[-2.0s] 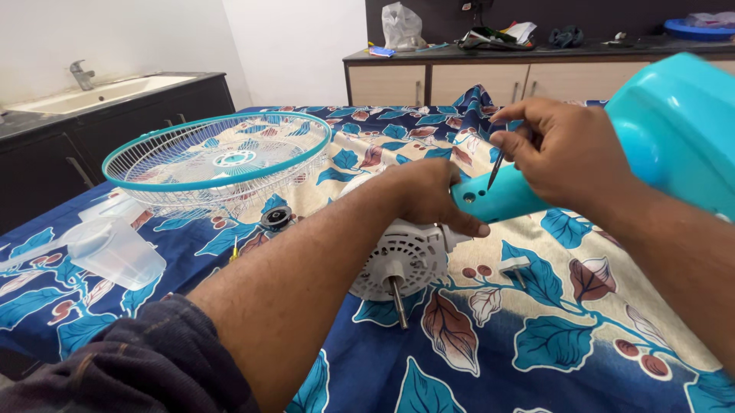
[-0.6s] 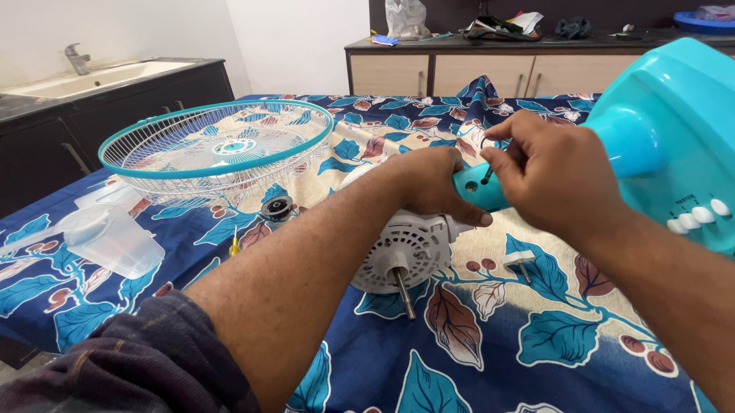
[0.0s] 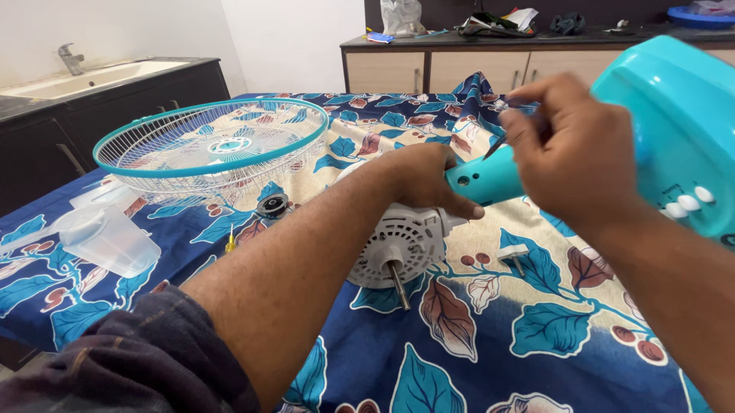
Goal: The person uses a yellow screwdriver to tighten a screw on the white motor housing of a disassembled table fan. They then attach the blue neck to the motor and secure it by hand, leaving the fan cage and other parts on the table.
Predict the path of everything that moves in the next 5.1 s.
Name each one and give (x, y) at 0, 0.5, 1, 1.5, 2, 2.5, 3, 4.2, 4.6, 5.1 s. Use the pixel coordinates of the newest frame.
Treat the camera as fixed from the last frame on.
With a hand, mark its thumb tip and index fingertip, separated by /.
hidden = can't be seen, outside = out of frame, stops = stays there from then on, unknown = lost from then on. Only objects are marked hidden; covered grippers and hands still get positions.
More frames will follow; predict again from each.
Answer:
teal table fan body with white motor: (563, 155) (549, 169) stops
bolt with white wing knob: (512, 254) (512, 254) (508, 225) (503, 191) (498, 153) (483, 168) (477, 173) (480, 179) (481, 179) (462, 170)
thin metal pin: (495, 147) (486, 188) hidden hidden hidden hidden hidden hidden hidden hidden
left hand: (475, 223)/(453, 192) (477, 145)/(462, 137) (312, 200)/(305, 208) (304, 234)/(283, 234) (399, 173)/(380, 156) (402, 178)/(393, 163) stops
right hand: (508, 118)/(519, 103) (514, 155)/(513, 158) (439, 193)/(461, 179) (501, 267)/(499, 255) (489, 156)/(497, 143) (484, 167)/(479, 150) (466, 182)/(470, 156) (489, 195)/(510, 192) (473, 181)/(487, 167) (479, 179)/(476, 153)

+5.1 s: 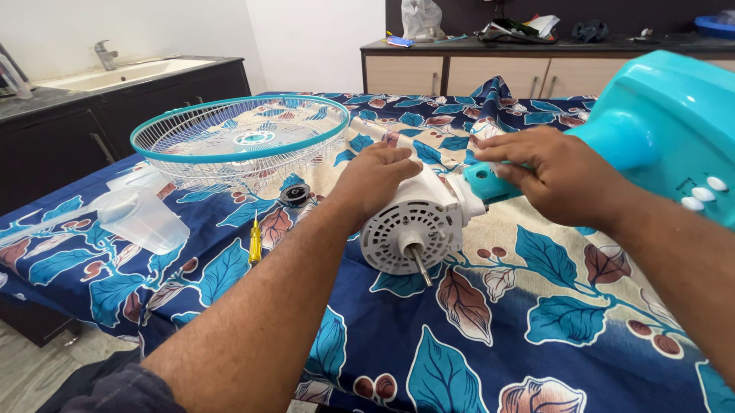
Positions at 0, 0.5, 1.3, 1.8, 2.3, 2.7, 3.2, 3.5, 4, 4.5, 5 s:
teal table fan body with white motor: (568, 153) (568, 153) (568, 153) (572, 153) (592, 158) (583, 158) (591, 161) (591, 152) (583, 159) (590, 158) (590, 158)
bolt with white wing knob: (483, 149) (511, 161) (511, 161) (511, 161) (511, 161) (511, 161) (521, 160) (518, 157) stops
left hand: (418, 167)/(412, 154) (418, 165)/(412, 154) (356, 186)/(351, 198) (368, 151)/(379, 193) (388, 164)/(429, 176) (386, 171)/(422, 183) (387, 165)/(424, 181) (393, 157)/(414, 185) (396, 160)/(383, 170) (408, 168)/(406, 164) (405, 177)/(407, 165)
right hand: (495, 170)/(493, 146) (488, 189)/(514, 190) (566, 165)/(561, 196) (550, 145)/(517, 159) (557, 149)/(530, 159) (550, 153)/(520, 173) (522, 169)/(497, 142) (508, 140)/(529, 142) (505, 166)/(520, 151) (525, 133)/(530, 136) (503, 165)/(543, 174)

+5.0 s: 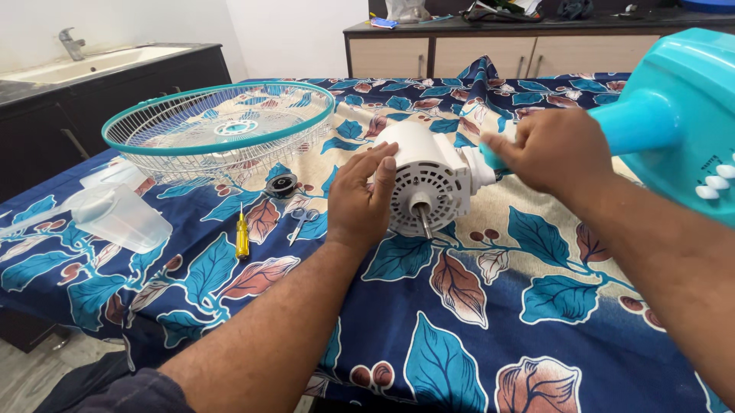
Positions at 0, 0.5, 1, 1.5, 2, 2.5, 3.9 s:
right hand: (492, 145)/(532, 154) (501, 148)/(519, 127) (508, 174)/(502, 107) (509, 170)/(513, 120) (508, 173)/(530, 146) (504, 171)/(534, 139) (503, 174)/(518, 132)

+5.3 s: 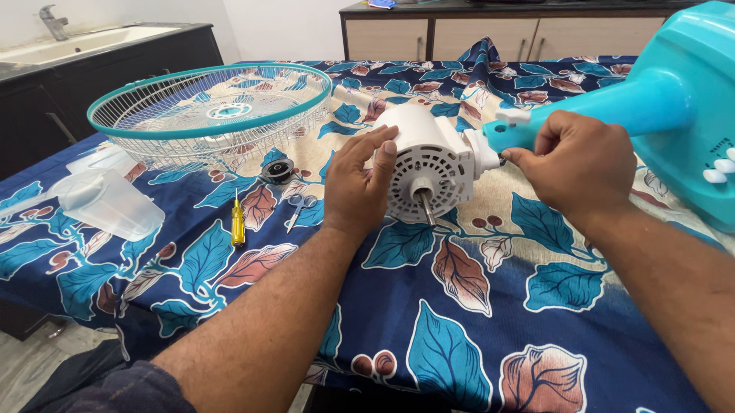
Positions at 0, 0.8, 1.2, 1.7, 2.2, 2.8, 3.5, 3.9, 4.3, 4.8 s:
left hand: (392, 144)/(393, 133) (391, 144)/(394, 132) (390, 144)/(393, 132) (395, 130)/(392, 121) (512, 136)/(521, 106) (484, 138)/(516, 122) (493, 154)/(511, 135) (495, 150)/(507, 111) (484, 157)/(481, 119) (489, 162)/(501, 133)
right hand: (507, 157)/(537, 154) (501, 153)/(533, 155) (503, 146)/(538, 141) (512, 158)/(544, 173) (525, 183)/(583, 113) (526, 192)/(569, 120) stops

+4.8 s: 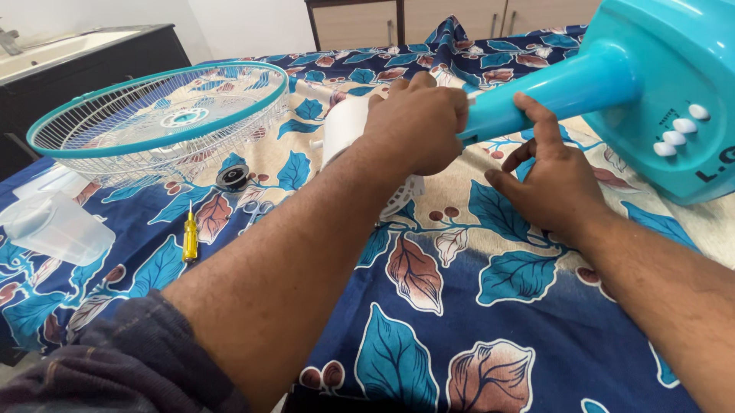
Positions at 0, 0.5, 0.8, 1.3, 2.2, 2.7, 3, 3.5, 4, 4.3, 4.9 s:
left hand: (447, 149)/(459, 117) (452, 150)/(455, 118) (445, 147)/(457, 80) (329, 122)/(334, 120) (326, 141)/(326, 146) (326, 141)/(320, 143) (318, 144)/(321, 134) (315, 133)/(321, 162) (315, 134)/(323, 151) stops
right hand: (491, 178)/(527, 98) (489, 179)/(525, 101) (495, 174)/(530, 96) (466, 116)/(457, 85) (449, 110)/(466, 95) (462, 109)/(464, 84) (455, 122)/(460, 79) (489, 158)/(456, 85) (477, 158)/(459, 76) (457, 127)/(488, 107) (467, 155)/(482, 92)

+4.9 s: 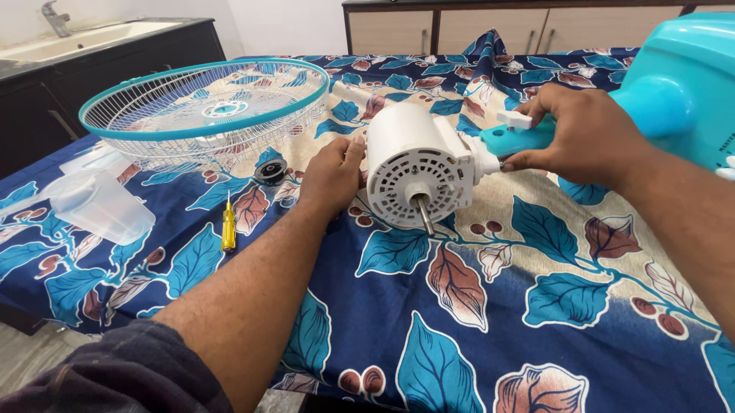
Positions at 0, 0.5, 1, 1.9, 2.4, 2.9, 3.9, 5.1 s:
right hand: (509, 171)/(529, 108) (508, 168)/(531, 117) (504, 168)/(530, 115) (505, 167)/(538, 102) (507, 172)/(525, 102) (505, 169)/(534, 103) (507, 167)/(546, 117) (511, 166)/(529, 98)

